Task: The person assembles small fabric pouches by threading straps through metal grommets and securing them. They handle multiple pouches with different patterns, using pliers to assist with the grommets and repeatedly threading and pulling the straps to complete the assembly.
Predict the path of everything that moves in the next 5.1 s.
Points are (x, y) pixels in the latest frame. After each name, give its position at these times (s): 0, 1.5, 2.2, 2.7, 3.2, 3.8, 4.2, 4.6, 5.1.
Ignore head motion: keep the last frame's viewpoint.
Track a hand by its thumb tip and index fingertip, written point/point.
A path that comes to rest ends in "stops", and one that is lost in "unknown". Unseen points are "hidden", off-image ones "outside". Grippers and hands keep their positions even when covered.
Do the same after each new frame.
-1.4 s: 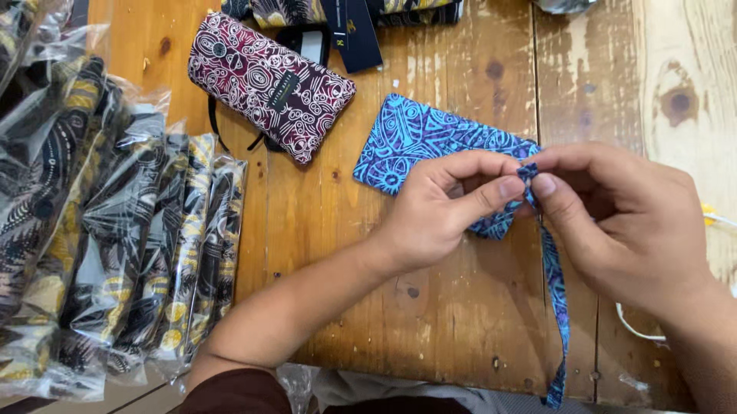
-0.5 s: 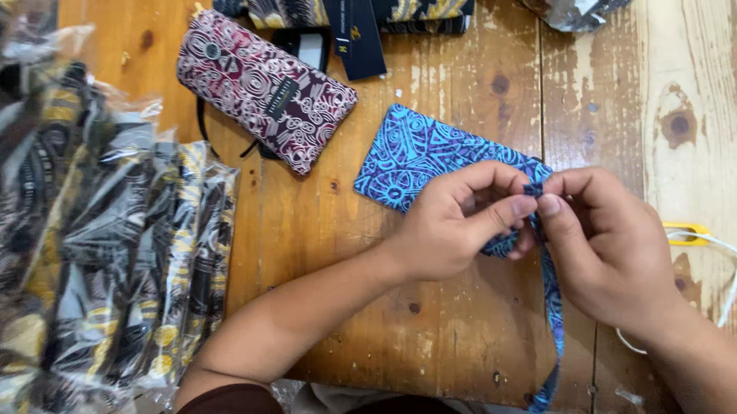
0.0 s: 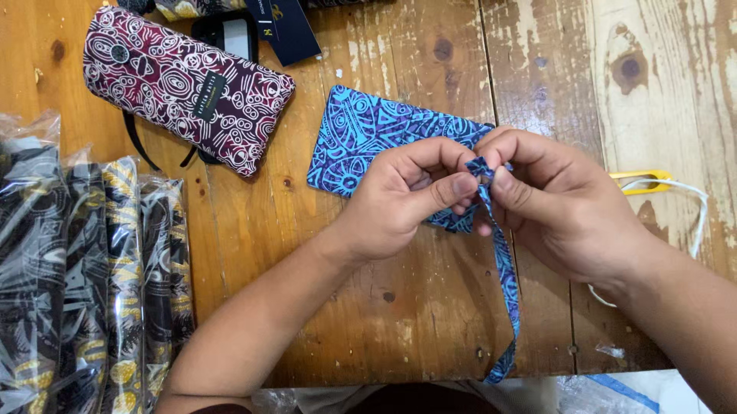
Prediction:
blue patterned fabric pouch: (397, 144) (377, 144) (380, 223) (401, 205) (397, 202) (417, 255) (413, 223) (402, 232) (401, 226)
long blue patterned fabric strap: (507, 270) (557, 278) (543, 310) (563, 313) (550, 329) (532, 339) (527, 330) (525, 336) (513, 304)
left hand: (466, 183)/(477, 180) (474, 198)/(463, 161) (477, 219)/(462, 193) (467, 224)/(482, 191) (466, 211)/(472, 196) (487, 248)/(489, 211) (488, 216)/(492, 191) (482, 228)/(483, 192) (461, 224)/(469, 189)
right hand: (496, 171)/(482, 175) (574, 119)/(569, 124) (491, 181)/(505, 174) (531, 217)/(507, 197) (508, 223)/(518, 210) (554, 221)/(550, 228) (536, 202)/(542, 212) (510, 210)/(535, 207) (494, 214)/(515, 181)

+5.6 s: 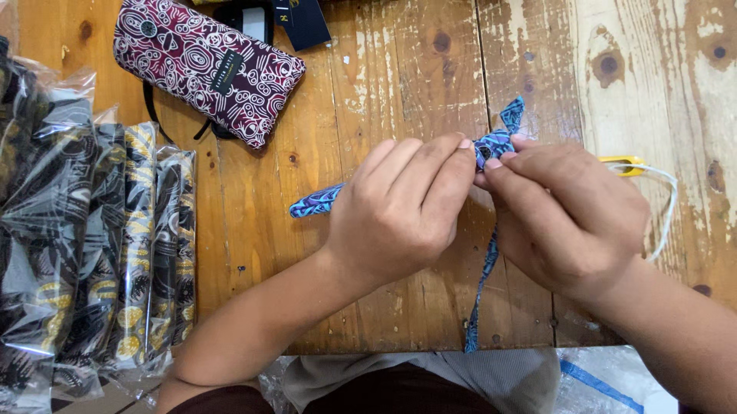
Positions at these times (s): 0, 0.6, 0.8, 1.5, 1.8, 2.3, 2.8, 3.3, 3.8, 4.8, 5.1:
blue patterned fabric pouch: (401, 176) (401, 184) (397, 183) (401, 103) (392, 106) (394, 126) (392, 141) (414, 158) (391, 159) (385, 111) (374, 118)
long blue patterned fabric strap: (491, 253) (494, 248) (493, 248) (471, 261) (467, 263) (480, 249) (537, 237) (577, 219) (616, 212) (728, 132) (714, 116)
left hand: (454, 168)/(464, 140) (455, 185)/(460, 162) (459, 191)/(467, 169) (441, 182)/(440, 113) (430, 166)/(431, 106) (440, 140)/(437, 95) (448, 139)/(454, 96) (464, 170)/(469, 118) (407, 128)/(402, 82) (402, 56)/(398, 47) (709, 193)/(699, 139)
right hand: (499, 165)/(499, 164) (482, 163)/(495, 112) (485, 159)/(487, 114) (465, 160)/(499, 146) (463, 186)/(495, 158) (484, 158)/(471, 159) (502, 141)/(504, 151) (530, 132)/(542, 138) (530, 128)/(533, 113) (656, 98)/(668, 103) (655, 96)/(667, 104)

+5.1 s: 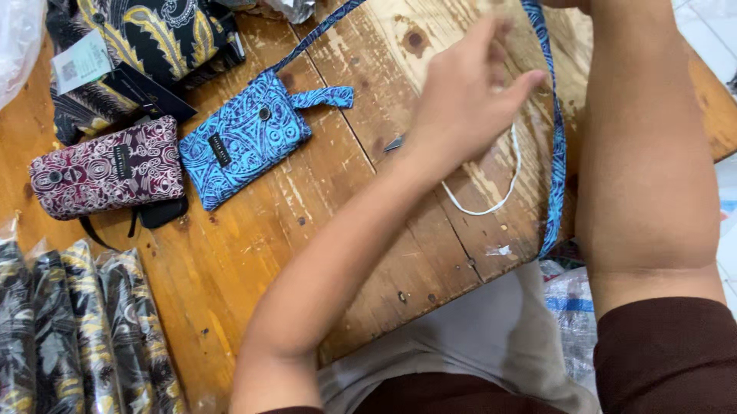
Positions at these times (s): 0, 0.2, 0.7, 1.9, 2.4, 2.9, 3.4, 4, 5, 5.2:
blue patterned fabric pouch: (245, 139) (245, 139) (245, 139) (249, 126) (254, 107) (255, 104) (261, 98) stops
long blue patterned fabric strap: (534, 17) (529, 25) outside outside outside (611, 32) (610, 21) (632, 47) outside outside
left hand: (527, 75)/(496, 38) (562, 21)/(529, 2) (504, 25)/(494, 25) (327, 153)/(330, 145) (320, 126)/(324, 126) (328, 117)/(328, 109) (326, 95)/(322, 96) (326, 103)/(326, 90) (324, 109)/(322, 100) (324, 107)/(321, 102)
right hand: (482, 23)/(498, 25) (482, 15)/(498, 18) outside outside outside (594, 30)/(581, 1) (624, 22)/(612, 12) (626, 43)/(603, 28) outside outside

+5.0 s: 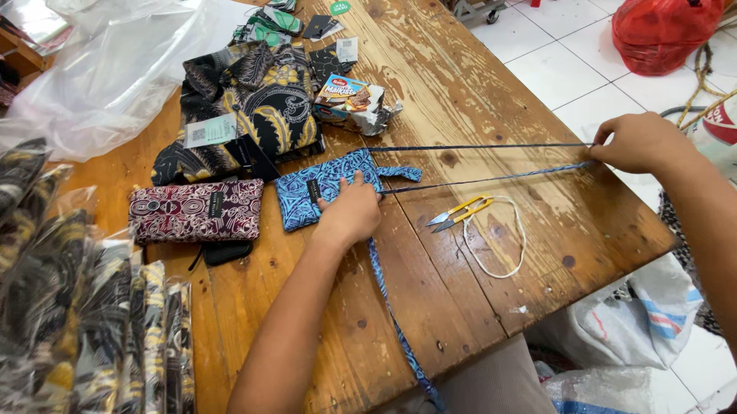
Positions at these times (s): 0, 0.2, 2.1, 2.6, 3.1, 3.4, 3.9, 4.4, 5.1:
long blue patterned fabric strap: (590, 161) (604, 159) (549, 186) (588, 187) (522, 189) (547, 176) (503, 180) (490, 190) (499, 188)
left hand: (375, 201)/(369, 196) (374, 200)/(368, 197) (358, 206)/(359, 196) (383, 216)/(369, 229) (386, 218)/(369, 236) (384, 215)/(365, 210) (374, 210)/(375, 207) (393, 225)/(395, 219) (402, 234)/(404, 230)

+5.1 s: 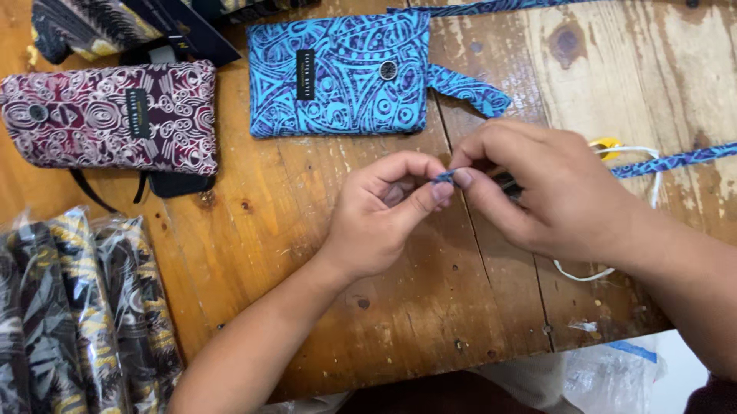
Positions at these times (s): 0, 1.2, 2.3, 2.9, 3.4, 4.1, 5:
blue patterned fabric pouch: (339, 75) (360, 186) (367, 198) (369, 198) (378, 208) (385, 174) (402, 222)
long blue patterned fabric strap: (679, 159) (722, 168) (670, 128) (659, 130) (681, 129) (689, 164) outside
left hand: (443, 191)/(448, 181) (458, 192)/(441, 137) (462, 190)/(470, 168) (471, 203)/(466, 177) (477, 210)/(472, 191) (459, 220)/(479, 209) (469, 259)/(470, 265)
right hand: (464, 181)/(465, 169) (482, 141)/(496, 125) (491, 188)/(493, 166) (493, 182)/(497, 169) (496, 179)/(509, 141) (483, 185)/(481, 120) (479, 222)/(465, 168)

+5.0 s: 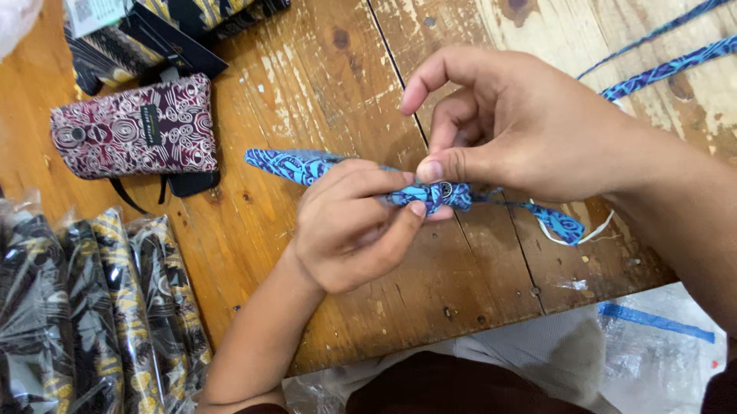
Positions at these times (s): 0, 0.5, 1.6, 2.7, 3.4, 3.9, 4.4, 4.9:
blue patterned fabric pouch: (359, 178) (367, 188) (326, 169) (359, 115) (389, 133) (377, 137) (382, 150) (403, 166)
long blue patterned fabric strap: (668, 68) (672, 77) (652, 47) (452, 79) (490, 17) (451, 57) (667, 62) (526, 225)
left hand: (422, 205)/(416, 206) (444, 212)/(443, 200) (410, 174)/(397, 143) (392, 178)/(311, 52) (418, 191)/(348, 69) (419, 191)/(349, 77) (425, 194)/(428, 131) (491, 214)/(389, 117)
right hand: (426, 166)/(410, 117) (433, 183)/(423, 149) (455, 162)/(441, 125) (436, 126)/(418, 100) (471, 113)/(447, 86) (481, 92)/(429, 78) (433, 231)/(453, 136) (456, 198)/(477, 93)

